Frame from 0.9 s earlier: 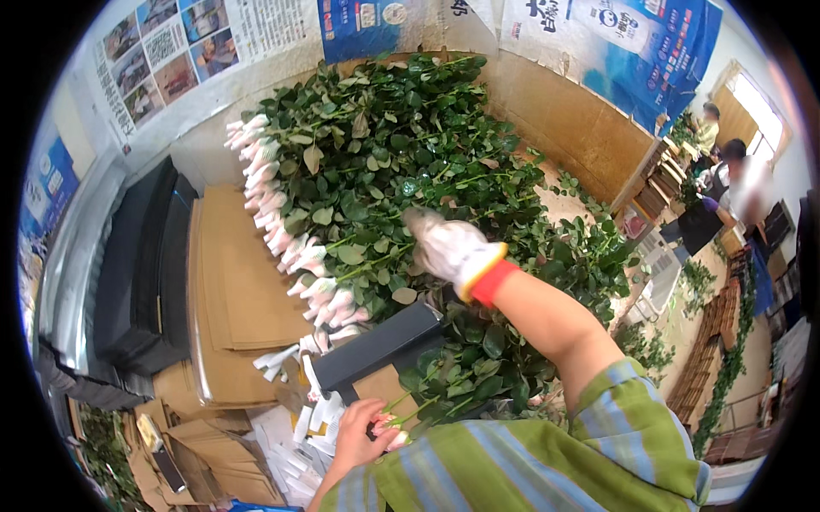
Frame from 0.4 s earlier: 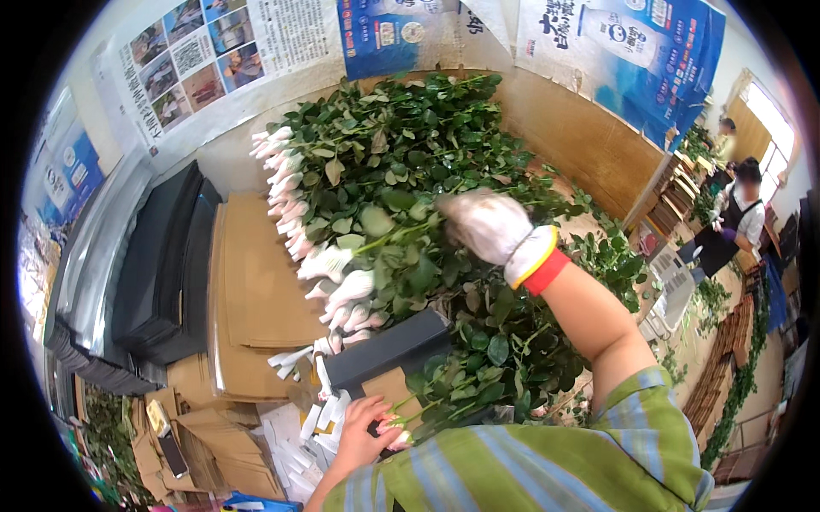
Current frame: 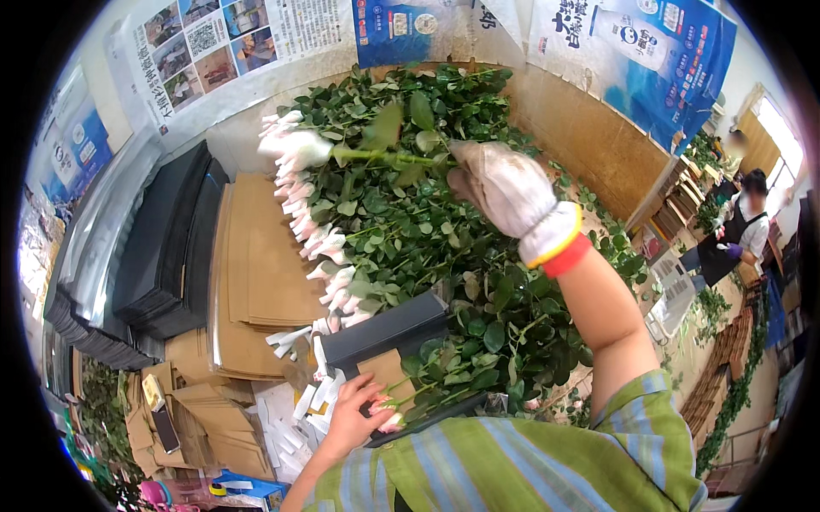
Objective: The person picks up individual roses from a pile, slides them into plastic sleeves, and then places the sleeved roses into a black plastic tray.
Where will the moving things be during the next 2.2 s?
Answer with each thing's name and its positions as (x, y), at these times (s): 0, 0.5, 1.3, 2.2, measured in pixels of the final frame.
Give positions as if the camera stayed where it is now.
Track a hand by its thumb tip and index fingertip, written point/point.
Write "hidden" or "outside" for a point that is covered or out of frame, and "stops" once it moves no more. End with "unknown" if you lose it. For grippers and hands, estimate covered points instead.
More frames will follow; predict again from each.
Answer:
pale pink rose with leafy stem: (391, 157) (436, 366) (379, 370) (408, 359)
white mesh bud sleeve: (295, 148) (374, 402) (403, 397) (271, 452)
left hand: (390, 414)/(381, 388) (377, 410)/(383, 389) (380, 398)/(393, 387) (389, 404)/(393, 390)
right hand: (465, 177)/(468, 167) (492, 345)/(494, 338) (402, 368)/(406, 363) (445, 333)/(443, 301)

